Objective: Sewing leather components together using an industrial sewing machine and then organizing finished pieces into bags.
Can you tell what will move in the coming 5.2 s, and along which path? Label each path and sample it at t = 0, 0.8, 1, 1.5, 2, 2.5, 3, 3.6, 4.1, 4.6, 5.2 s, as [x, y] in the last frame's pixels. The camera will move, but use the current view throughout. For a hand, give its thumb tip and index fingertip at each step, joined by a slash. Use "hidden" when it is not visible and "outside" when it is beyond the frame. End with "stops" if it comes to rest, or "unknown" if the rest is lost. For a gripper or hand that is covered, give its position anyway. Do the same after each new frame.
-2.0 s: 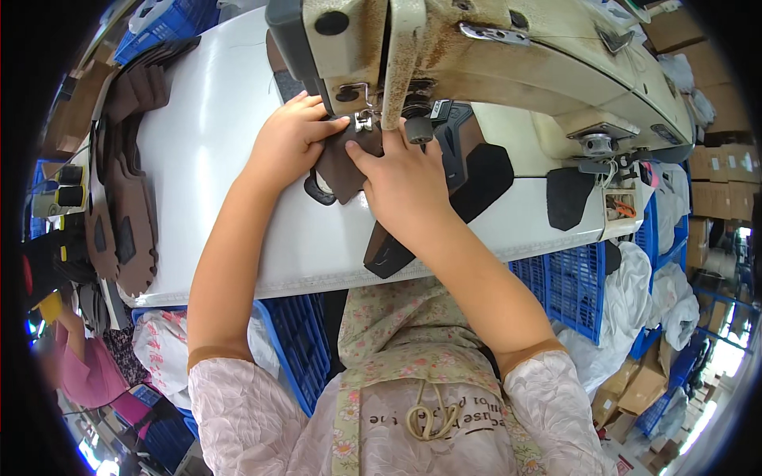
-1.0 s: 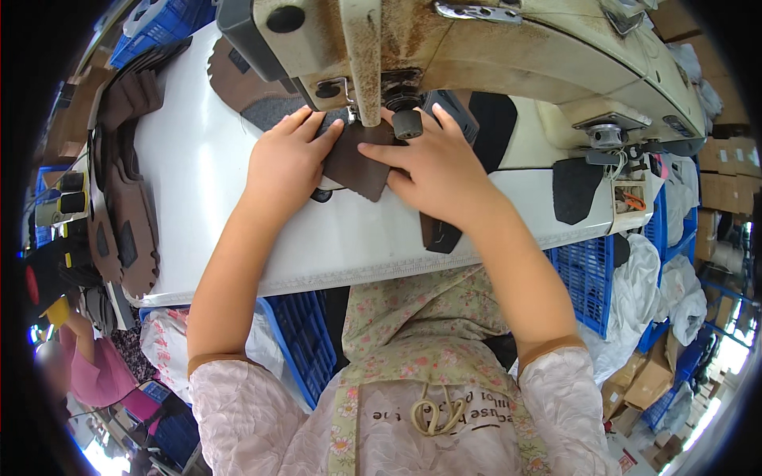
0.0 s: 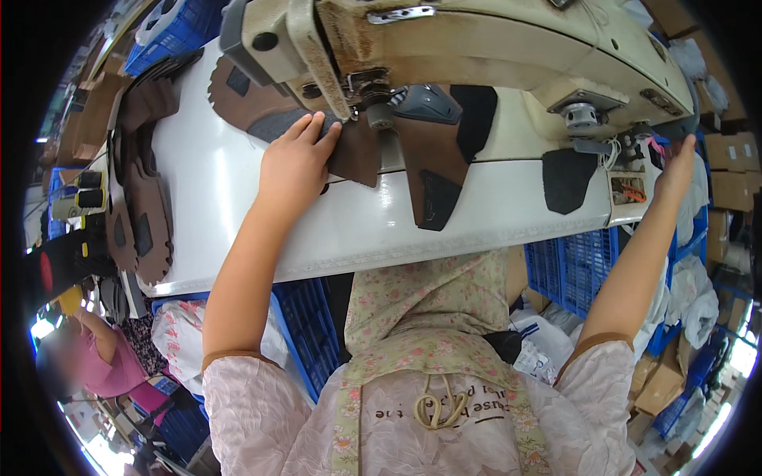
brown leather shoe upper: [354, 145] [352, 145] [354, 143] [355, 141] [338, 136] [334, 130] [340, 130] [344, 131] [342, 129] [341, 127] [332, 120]
grey sewing machine handwheel: [681, 124] [689, 100] [685, 118] stops
left hand: [313, 158]/[336, 125] [317, 161]/[338, 127] [315, 160]/[339, 125] [317, 159]/[338, 124] [302, 151]/[337, 122] [308, 165]/[331, 133] [305, 167]/[333, 131] [309, 166]/[340, 130] [308, 170]/[335, 144] stops
right hand: [691, 136]/[687, 131] [691, 113]/[694, 113] [661, 133]/[666, 133] [672, 141]/[684, 140] [357, 171]/[355, 142] [370, 168]/[365, 142] [387, 159]/[371, 146] [395, 152]/[375, 141] stops

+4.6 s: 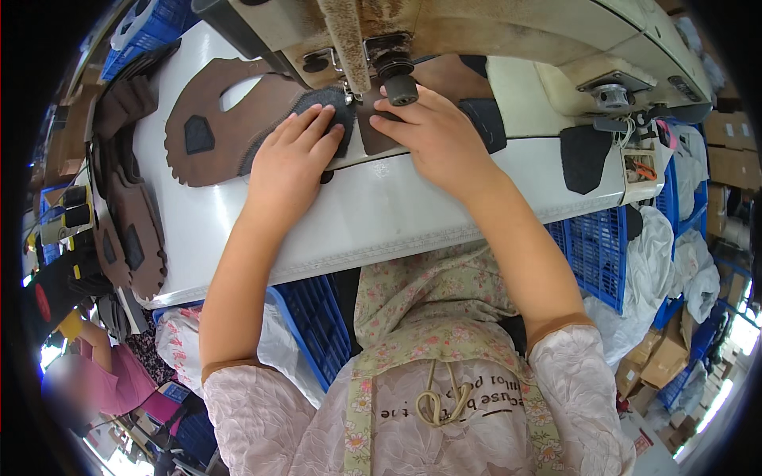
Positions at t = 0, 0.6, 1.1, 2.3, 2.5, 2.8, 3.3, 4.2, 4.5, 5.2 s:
brown leather shoe upper: [339, 107] [328, 100] [328, 103] [317, 99] [316, 96] [301, 90] [285, 91] [265, 95] stops
left hand: [314, 154]/[335, 127] [326, 147]/[339, 123] [303, 165]/[326, 139] [324, 143]/[342, 125] [332, 136]/[335, 125] [335, 125]/[334, 120] [330, 120]/[334, 112] [334, 107]/[333, 105] stops
right hand: [404, 133]/[380, 121] [403, 130]/[378, 119] [407, 130]/[382, 127] [390, 123]/[377, 113] [389, 120]/[376, 112] [385, 111]/[372, 103] [377, 104]/[374, 96] [380, 94]/[380, 88] stops

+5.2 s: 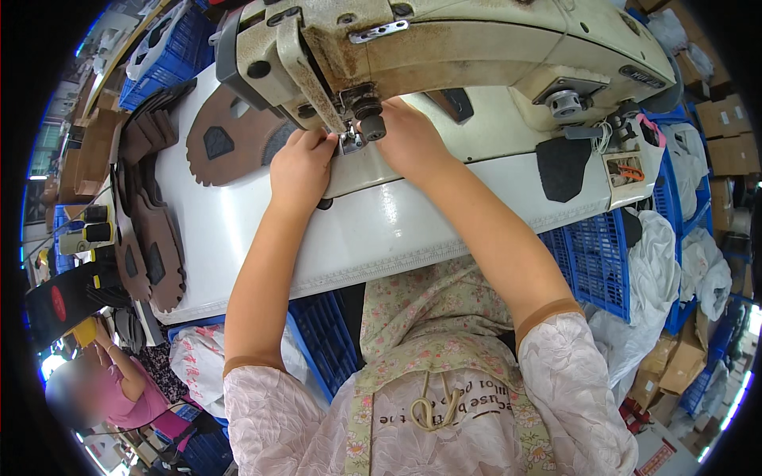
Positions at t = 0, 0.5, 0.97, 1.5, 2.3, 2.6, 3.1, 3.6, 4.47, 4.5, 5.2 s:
brown leather shoe upper: [272, 134] [261, 136] [257, 137] [258, 137] [253, 135] [260, 158] [261, 155] [258, 158] [232, 162] [232, 161] [220, 174]
orange thread snips: [627, 173] [627, 173] [627, 173] [627, 173] [632, 176] [616, 202] [285, 166] [345, 231] [300, 154] [302, 155] [618, 173]
left hand: [332, 142]/[333, 141] [317, 155]/[329, 138] [317, 155]/[330, 136] [316, 153]/[329, 135] [307, 152]/[318, 124] [323, 155]/[322, 129] [337, 136]/[332, 126] [327, 140]/[316, 130] [277, 157]/[276, 149] [277, 158]/[276, 149] [264, 155]/[259, 150]
right hand: [368, 129]/[369, 126] [472, 177]/[464, 167] [667, 106]/[648, 93] [670, 45]/[666, 63] [629, 167]/[630, 164] [620, 177]/[610, 163] [275, 171]/[322, 69] [328, 219]/[331, 180] [300, 131]/[295, 142] [299, 131]/[295, 141] [606, 175]/[604, 164]

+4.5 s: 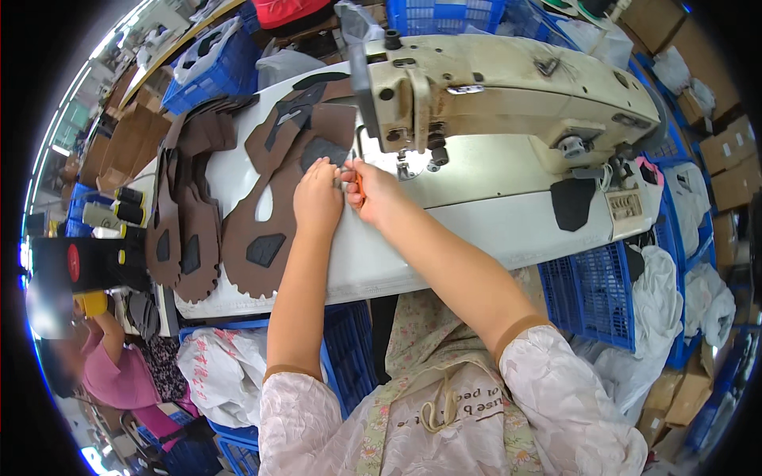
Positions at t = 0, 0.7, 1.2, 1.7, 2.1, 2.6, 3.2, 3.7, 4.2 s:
brown leather shoe upper: [289, 174] [275, 184] [268, 190] [267, 201] [270, 193] [225, 119] [235, 248] [460, 313] [466, 278]
orange thread snips: [358, 178] [618, 208] [624, 213] stops
long black leather piece: hidden hidden hidden hidden hidden [672, 164] [612, 241] [552, 295] [524, 187]
left hand: [330, 179]/[332, 171] [317, 176]/[312, 171] [318, 179]/[312, 173] [317, 189]/[317, 177] [316, 187]/[318, 176] [216, 139]/[217, 139] [315, 263]/[301, 235] [388, 261]/[373, 217] [402, 212]/[392, 190]
right hand: [355, 158]/[350, 166] [609, 213]/[607, 203] [627, 143]/[632, 136] [609, 131]/[618, 124] [624, 125]/[635, 130] [677, 175]/[682, 157] [259, 209]/[264, 209] [467, 266]/[479, 258] [520, 217]/[521, 209]

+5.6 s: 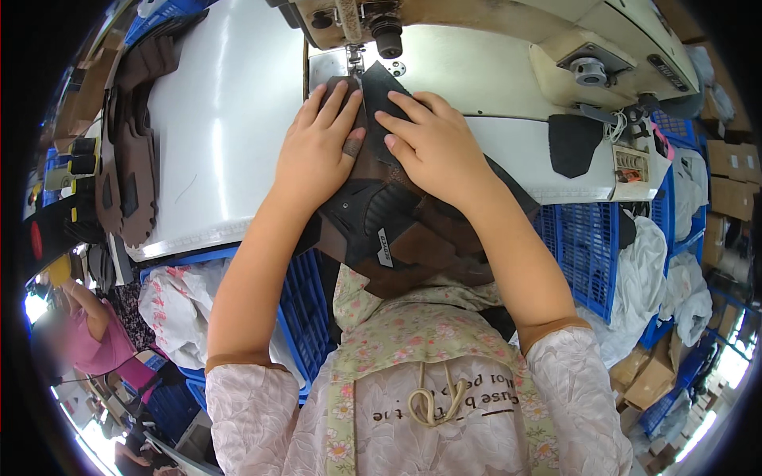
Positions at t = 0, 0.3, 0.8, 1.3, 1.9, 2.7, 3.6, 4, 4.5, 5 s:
brown leather shoe upper: [387, 214] [385, 212] [384, 210] [382, 208] [375, 203] [375, 195] stops

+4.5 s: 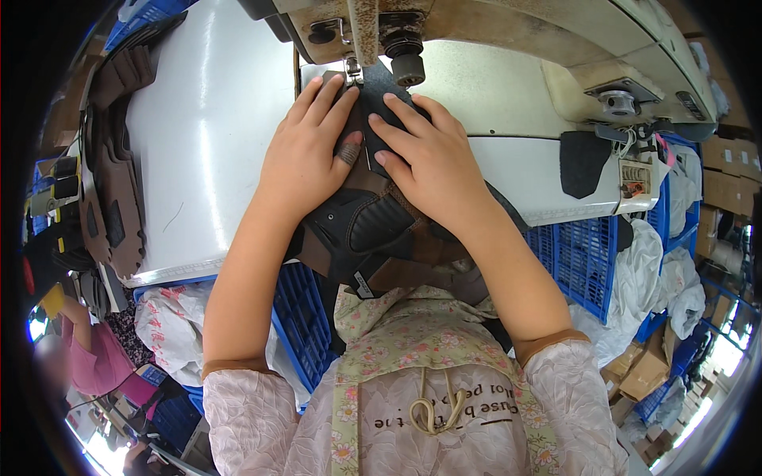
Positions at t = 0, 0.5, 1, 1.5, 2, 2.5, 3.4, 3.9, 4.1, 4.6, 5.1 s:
brown leather shoe upper: [376, 221] [378, 222] [377, 221] [377, 222] [379, 220] [375, 216] [373, 205] [373, 194] [377, 189] [380, 175] [379, 162]
long black leather piece: [379, 95] [378, 98] [378, 100] [377, 103] [380, 99] [384, 100] [384, 96] [384, 83] [383, 80] [380, 75] [383, 70]

